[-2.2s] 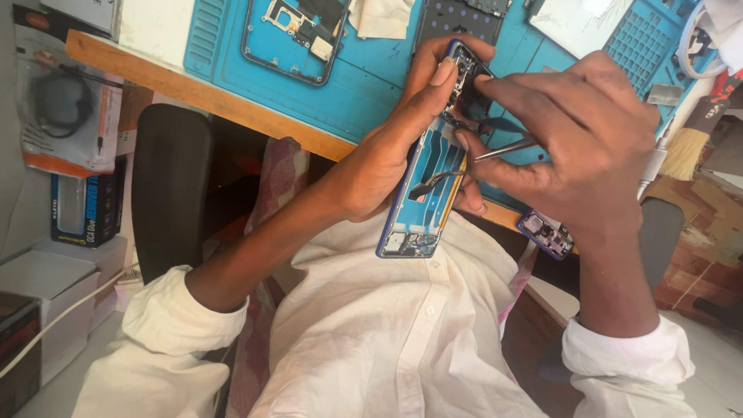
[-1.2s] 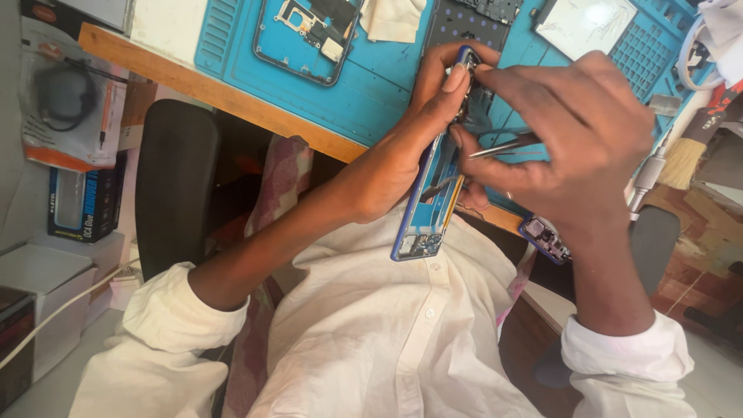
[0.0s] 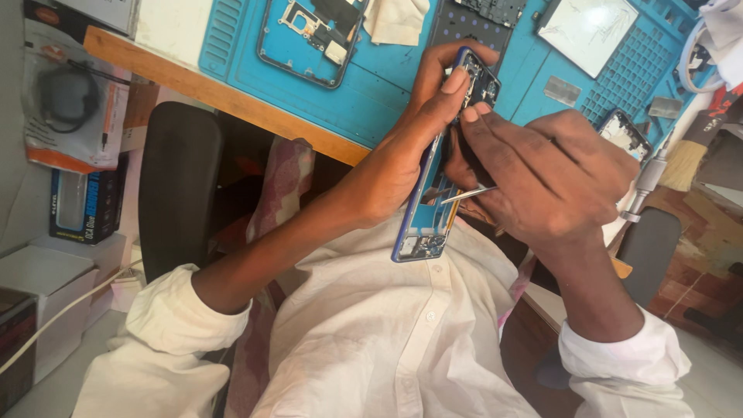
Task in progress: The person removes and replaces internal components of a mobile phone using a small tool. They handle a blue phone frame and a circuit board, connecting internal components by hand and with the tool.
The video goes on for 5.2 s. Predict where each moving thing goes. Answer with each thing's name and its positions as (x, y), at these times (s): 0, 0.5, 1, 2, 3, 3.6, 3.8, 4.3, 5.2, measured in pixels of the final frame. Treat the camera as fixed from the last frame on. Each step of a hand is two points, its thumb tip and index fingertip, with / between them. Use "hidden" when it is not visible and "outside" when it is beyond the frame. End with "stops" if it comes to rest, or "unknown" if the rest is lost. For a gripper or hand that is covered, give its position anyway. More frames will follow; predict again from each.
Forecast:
blue phone frame with turquoise film: (438, 163) (437, 147) (442, 151) (445, 152) (442, 154) stops
metal tweezers: (474, 193) (576, 139) (528, 196) (489, 159) (486, 159) (526, 185) (525, 180) (526, 180) (579, 175)
circuit board with copper shield and black film: (479, 89) (468, 96) (481, 102) (477, 102) (469, 103) (474, 105) (477, 105) (477, 108) (485, 114)
left hand: (448, 73)/(481, 64) (455, 116)/(472, 34) (464, 108)/(474, 47) (443, 84)/(466, 58) (463, 138)/(456, 42) (465, 133)/(458, 38) (465, 134)/(459, 42) (467, 135)/(464, 50) (472, 150)/(464, 44)
right hand: (461, 137)/(468, 113) (563, 157)/(585, 118) (505, 186)/(524, 172) (482, 166)/(490, 156) (484, 169)/(492, 156) (508, 164)/(515, 153) (502, 166)/(512, 156) (505, 164)/(519, 156) (517, 156)/(554, 141)

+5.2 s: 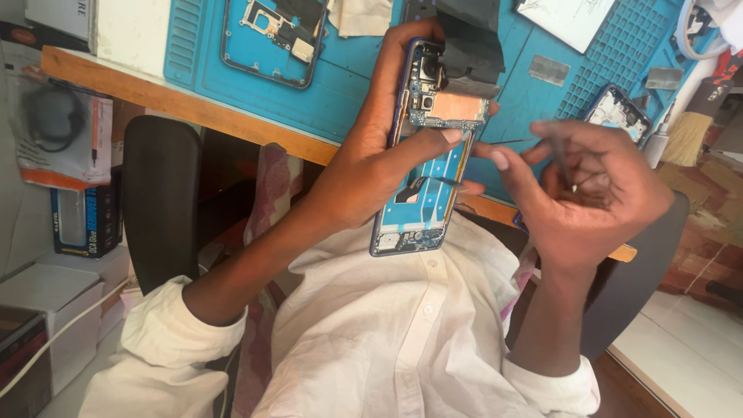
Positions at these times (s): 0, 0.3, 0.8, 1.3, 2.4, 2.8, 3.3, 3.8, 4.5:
blue phone frame with turquoise film: (424, 151) (423, 155) (431, 155) (413, 131) (373, 94) (386, 103) (403, 123) (415, 137) (416, 135)
metal tweezers: (562, 160) (495, 169) (685, 82) (616, 59) (638, 57) stops
circuit board with copper shield and black film: (453, 102) (467, 99) (700, 3) (588, 2) stops
small silver phone component: hidden hidden hidden hidden hidden (500, 115) (502, 143) (523, 131) (479, 144)
left hand: (452, 139)/(436, 27) (460, 141)/(445, 34) (418, 76)/(470, 51) (346, 24)/(440, 8) (299, 4)/outside (335, 25)/outside (399, 72)/(426, 23) (412, 79)/(447, 36) (461, 131)/(443, 52)
right hand: (502, 141)/(541, 123) (490, 122)/(503, 110) (673, 75)/(681, 49) (597, 69)/(608, 48) (468, 130)/(475, 106) (520, 112)/(509, 113) (534, 132)/(513, 132) (536, 142)/(540, 126) (476, 159)/(514, 118)

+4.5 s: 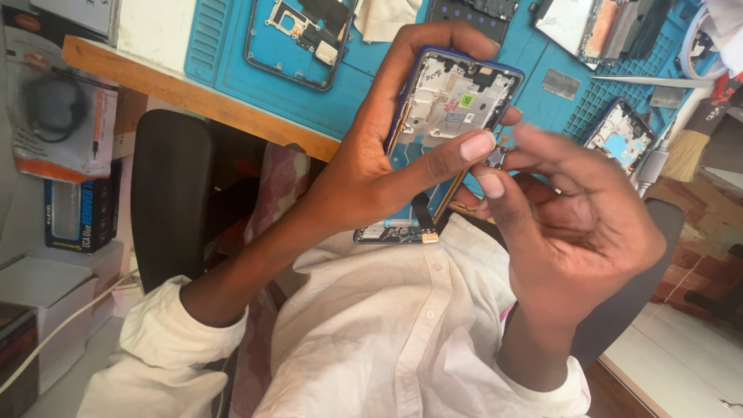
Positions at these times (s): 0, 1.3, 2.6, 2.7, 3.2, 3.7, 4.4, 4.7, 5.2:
blue phone frame with turquoise film: (435, 145) (432, 156) (440, 153) (439, 155) (433, 154) (438, 161) (442, 163) stops
small silver phone component: (496, 157) hidden hidden hidden (497, 89) hidden hidden hidden hidden
left hand: (481, 143)/(467, 64) (440, 88)/(477, 67) (441, 90)/(476, 69) (443, 95)/(475, 72) (439, 87)/(471, 68) (455, 110)/(482, 84) (451, 117)/(484, 88) (452, 133)/(485, 99) (454, 121)/(487, 93)
right hand: (492, 171)/(533, 133) (495, 103)/(521, 82) (493, 107)/(512, 76) (489, 101)/(509, 78) (518, 110)/(524, 74) (509, 112)/(520, 95) (516, 119)/(521, 101) (517, 120)/(523, 106) (518, 119)/(520, 100)

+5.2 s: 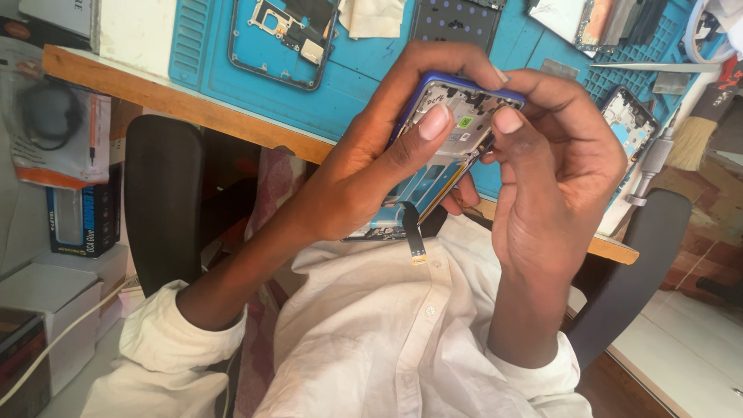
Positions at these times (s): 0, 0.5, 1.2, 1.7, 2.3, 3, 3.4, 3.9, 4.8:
blue phone frame with turquoise film: (433, 160) (436, 169) (430, 160) (425, 160) (417, 156) (422, 182) (399, 134) (405, 138) (415, 146)
blue phone frame with silver interior: (626, 139) (626, 139) (626, 139) (626, 139) (626, 139) (626, 139) (626, 139) (626, 139) (547, 229)
small silver phone component: hidden hidden hidden hidden hidden (494, 123) (442, 34) (453, 48) (466, 70)
black ribbon flex cable: hidden hidden hidden hidden (602, 192) (602, 192) (602, 192) (602, 192) (553, 256)
left hand: (435, 118)/(471, 87) (442, 134)/(472, 101) (428, 110)/(470, 86) (415, 100)/(470, 85) (373, 60)/(464, 69) (451, 120)/(490, 95) (372, 29)/(425, 10) (388, 40)/(437, 21) (396, 78)/(445, 36)
right hand: (507, 112)/(509, 92) (500, 117)/(506, 109) (510, 113)/(500, 98) (499, 111)/(493, 96) (490, 97)/(488, 90) (527, 124)/(517, 104) (698, 84)/(727, 67) (610, 164)/(686, 131) (575, 193)/(631, 118)

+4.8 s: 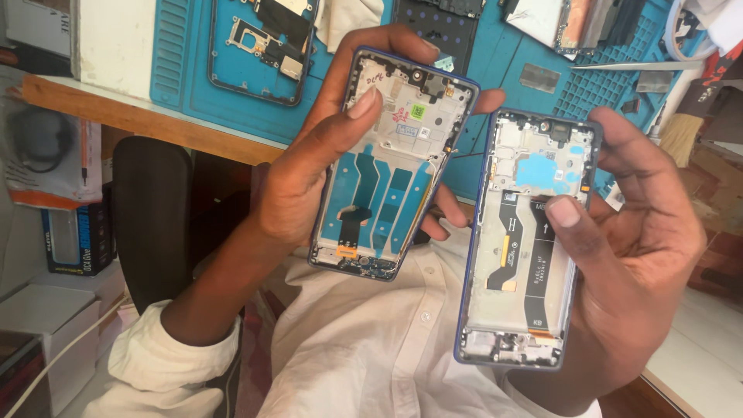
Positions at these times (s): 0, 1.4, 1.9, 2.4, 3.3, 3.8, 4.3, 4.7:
blue phone frame with silver interior: (528, 237) (524, 227) (525, 214) (547, 193) (512, 185) (510, 188) (509, 185) (506, 182)
black ribbon flex cable: (539, 261) (534, 251) (529, 237) (553, 212) (510, 211) stops
left hand: (364, 99)/(413, 52) (329, 63)/(422, 56) (342, 63)/(429, 75) (342, 69)/(429, 80) (348, 64)/(434, 66) (348, 64)/(427, 64) (345, 65)/(425, 65) (335, 62)/(417, 55)
right hand: (555, 200)/(608, 121) (545, 191)/(602, 120) (549, 187)/(609, 113) (573, 169)/(622, 114) (529, 181)/(599, 108) (541, 181)/(593, 109) (536, 180)/(595, 112) (532, 177)/(589, 105)

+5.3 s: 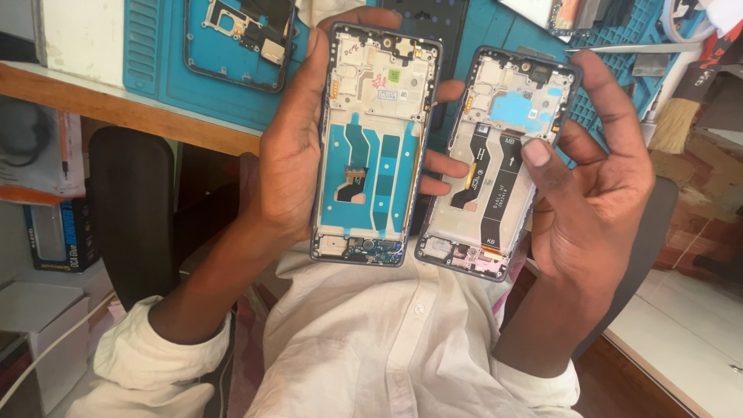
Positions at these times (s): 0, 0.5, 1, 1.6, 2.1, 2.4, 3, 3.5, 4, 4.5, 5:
blue phone frame with turquoise film: (375, 144) (373, 145) (371, 144) (381, 144) (379, 147) (389, 146) (448, 163) (452, 157) (456, 159) (452, 157) (442, 156)
blue phone frame with silver interior: (497, 163) (491, 164) (484, 155) (490, 150) (509, 163) (507, 174) (513, 180) stops
small silver phone component: (404, 48) (403, 50) (399, 46) (409, 50) (410, 58) (425, 58) (513, 87) (510, 87) (515, 89) (512, 88) (498, 77)
black ribbon flex cable: (502, 190) (497, 191) (491, 178) (495, 177) (517, 186) (514, 193) (503, 189) (501, 211) (539, 246) (605, 175) (554, 153)
left hand: (302, 37)/(395, 24) (299, 42)/(392, 26) (298, 39)/(388, 25) (308, 41)/(394, 26) (310, 48)/(398, 37) (324, 44)/(412, 37) (427, 40)/(511, 68) (444, 25)/(505, 68) (453, 27)/(514, 67) (441, 27)/(511, 68) (398, 34)/(496, 52)
right hand: (524, 149)/(586, 63) (520, 147)/(575, 72) (514, 138)/(559, 70) (524, 136)/(572, 61) (539, 141)/(564, 113) (521, 152)/(533, 135) (537, 162)/(530, 159) (559, 201)/(547, 192) (558, 259)/(582, 258) (648, 156)/(654, 156) (592, 124)/(598, 126)

